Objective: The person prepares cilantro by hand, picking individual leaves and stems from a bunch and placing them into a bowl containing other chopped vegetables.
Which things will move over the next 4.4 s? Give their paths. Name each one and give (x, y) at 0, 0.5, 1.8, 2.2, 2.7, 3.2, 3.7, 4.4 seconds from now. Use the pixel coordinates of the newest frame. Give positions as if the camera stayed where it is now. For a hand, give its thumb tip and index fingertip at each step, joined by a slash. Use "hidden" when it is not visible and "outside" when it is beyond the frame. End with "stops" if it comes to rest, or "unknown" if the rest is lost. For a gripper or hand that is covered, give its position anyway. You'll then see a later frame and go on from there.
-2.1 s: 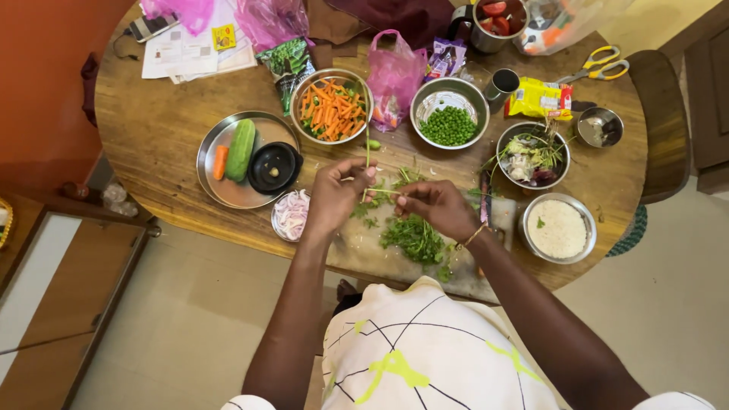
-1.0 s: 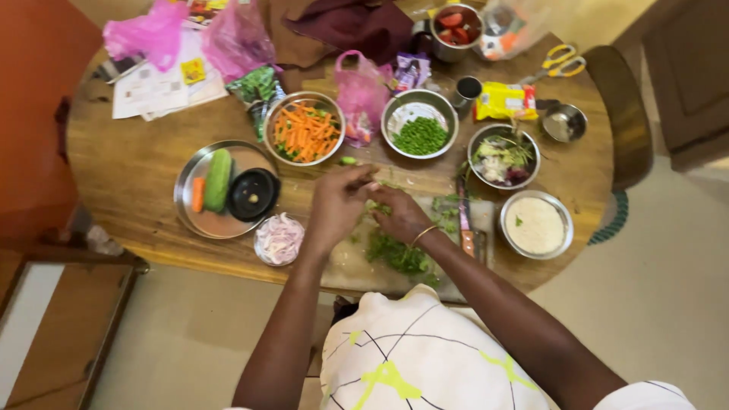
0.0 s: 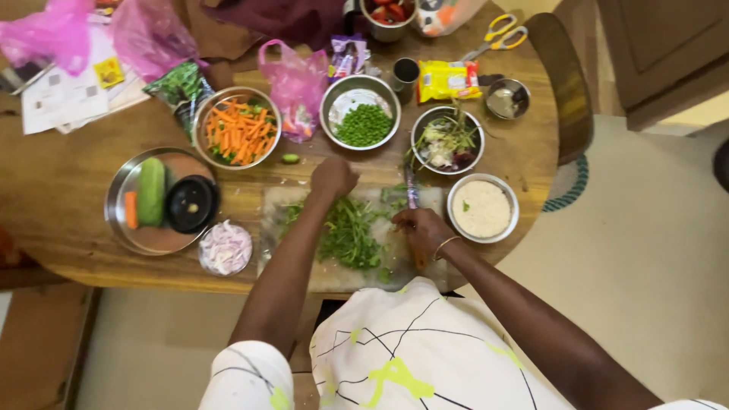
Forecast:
bunch of leafy cilantro: (351, 233) (322, 230) (265, 240) (284, 241) (302, 248) (307, 247) (315, 253) (325, 250)
left hand: (359, 172)/(350, 168) (349, 213)/(342, 220) (364, 226)/(365, 230) (350, 226)/(353, 231) (352, 232)/(358, 227) (331, 214)/(333, 210) (329, 217)/(330, 211) (337, 221)/(335, 215)
right hand: (405, 229)/(392, 221) (377, 221)/(384, 215) (366, 235)/(365, 228) (381, 228)/(377, 227) (363, 240)/(363, 238) (366, 238)/(365, 237) (366, 240)/(363, 227) (371, 234)/(368, 226)

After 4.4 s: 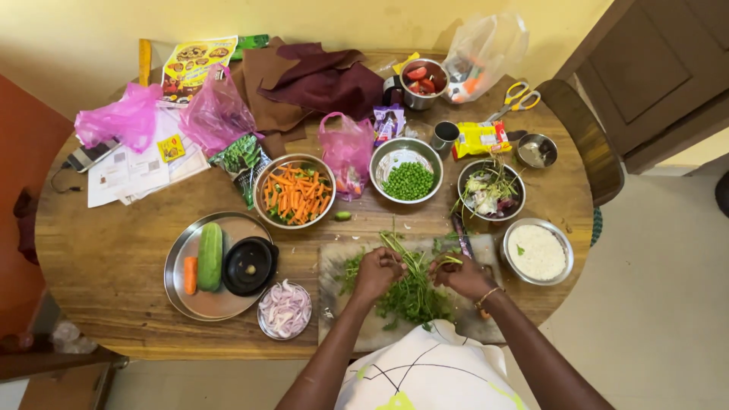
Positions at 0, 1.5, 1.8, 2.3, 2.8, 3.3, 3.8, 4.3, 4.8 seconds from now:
thin cilantro stem: hidden hidden (421, 250) (425, 245) (396, 232) (402, 223) (413, 216) (407, 216) (415, 221)
left hand: (404, 266)/(400, 261) (413, 256)/(414, 249) (409, 253)/(410, 251) (411, 249)/(410, 252) (388, 220)/(397, 214) (388, 208)/(398, 202) (418, 229)/(419, 222) (422, 232)/(419, 229) (417, 247)/(405, 255)
right hand: (437, 276)/(431, 269) (426, 264)/(427, 269) (438, 254)/(436, 252) (442, 248)/(444, 244) (455, 249)/(454, 244) (423, 240)/(416, 238) (430, 236)/(420, 229) (434, 234)/(442, 224) (439, 224)/(450, 218)

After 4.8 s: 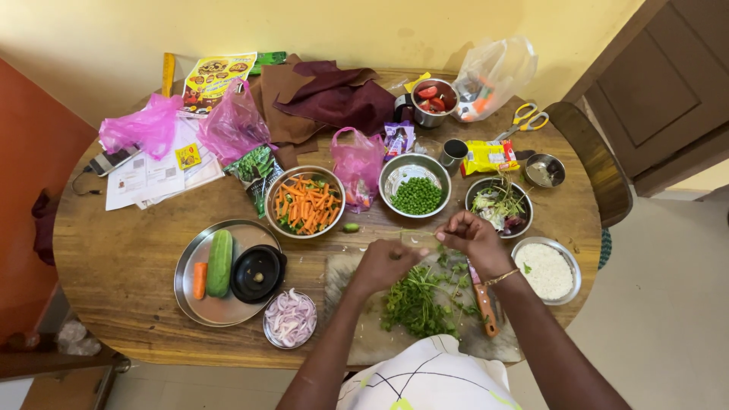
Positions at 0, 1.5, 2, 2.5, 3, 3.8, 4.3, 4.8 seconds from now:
thin cilantro stem: (419, 232) (404, 224) (414, 227) (465, 197) (459, 204) (459, 206) (451, 208) (450, 208)
left hand: (420, 259)/(408, 266) (382, 235)/(381, 233) (419, 240)/(418, 237) (361, 263)/(363, 252) (373, 266)/(366, 264) (371, 252)/(374, 242) (372, 242)/(375, 243) (376, 252)/(381, 252)
right hand: (443, 237)/(453, 231) (433, 243)/(446, 235) (436, 240)/(450, 230) (481, 215)/(493, 208) (463, 220)/(473, 208) (464, 224)/(473, 216) (456, 224)/(466, 213) (456, 223)/(465, 214)

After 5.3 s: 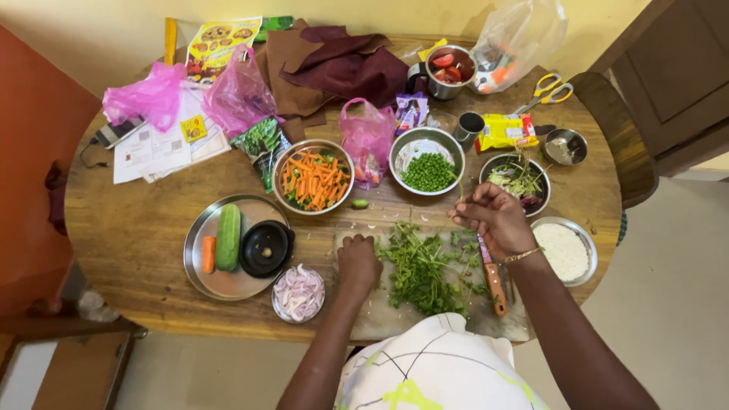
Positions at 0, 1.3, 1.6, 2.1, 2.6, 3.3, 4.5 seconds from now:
curved cilantro stem: hidden hidden hidden (461, 211) (472, 201) (507, 176) hidden
left hand: (373, 259)/(372, 249) (364, 252)/(361, 244) (383, 239)/(379, 228) (435, 241)/(434, 233) (448, 225)/(449, 227) (413, 222)/(411, 214) (390, 245)/(387, 237)
right hand: (465, 206)/(476, 200) (428, 265)/(423, 256) (440, 253)/(435, 248) (463, 220)/(461, 218) (458, 212)/(458, 205) (492, 192)/(489, 191) (436, 247)/(437, 245)

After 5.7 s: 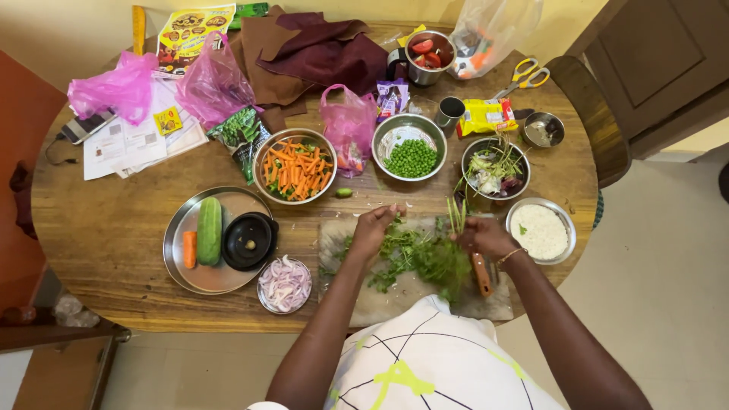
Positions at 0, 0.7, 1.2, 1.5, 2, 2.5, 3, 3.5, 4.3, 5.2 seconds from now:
bunch of leafy cilantro: (427, 257) (428, 264) (428, 264) (428, 264) (428, 264) (428, 264) (428, 264) (428, 264) (428, 264) (442, 261)
small cilantro sprig: hidden (432, 193) (444, 178) (444, 190) (451, 210) (434, 197) (463, 191) hidden hidden hidden
left hand: (396, 207)/(404, 211) (429, 225)/(438, 230) (433, 249)/(434, 230) (411, 183)/(411, 174) (435, 190)/(437, 185) (430, 189)/(430, 186) (405, 200)/(407, 195) (366, 193)/(362, 194) (430, 232)/(423, 234) (422, 238)/(423, 227)
right hand: (452, 237)/(457, 239) (430, 206)/(425, 202) (449, 191)/(441, 187) (450, 203)/(443, 199) (441, 219)/(432, 218) (438, 204)/(432, 197) (452, 185)/(452, 180) (385, 223)/(381, 224) (457, 197)/(453, 193) (465, 239)/(464, 240)

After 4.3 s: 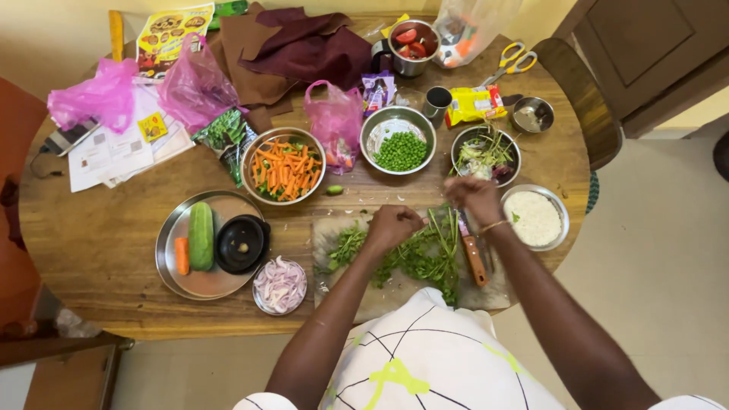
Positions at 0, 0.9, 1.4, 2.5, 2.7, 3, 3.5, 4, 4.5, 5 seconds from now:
thick cilantro stalk: hidden (456, 204) (466, 192) (463, 188) (472, 185) (471, 185) (453, 185) (451, 187) (464, 185) (464, 187)
left hand: (425, 223)/(418, 226) (417, 231)/(417, 219) (463, 221)/(460, 218) (398, 181)/(400, 176) (383, 176)/(386, 173) (358, 204)/(360, 200) (412, 211)/(410, 198) (429, 205)/(433, 201) (433, 203)/(434, 207) (428, 198)/(427, 208)
right hand: (450, 187)/(446, 183) (461, 228)/(460, 229) (470, 205)/(464, 204) (464, 216)/(471, 222) (470, 211)/(475, 217) (470, 209)/(470, 213) (445, 207)/(446, 210) (453, 203)/(450, 208) (452, 192)/(451, 191) (439, 198)/(439, 196)

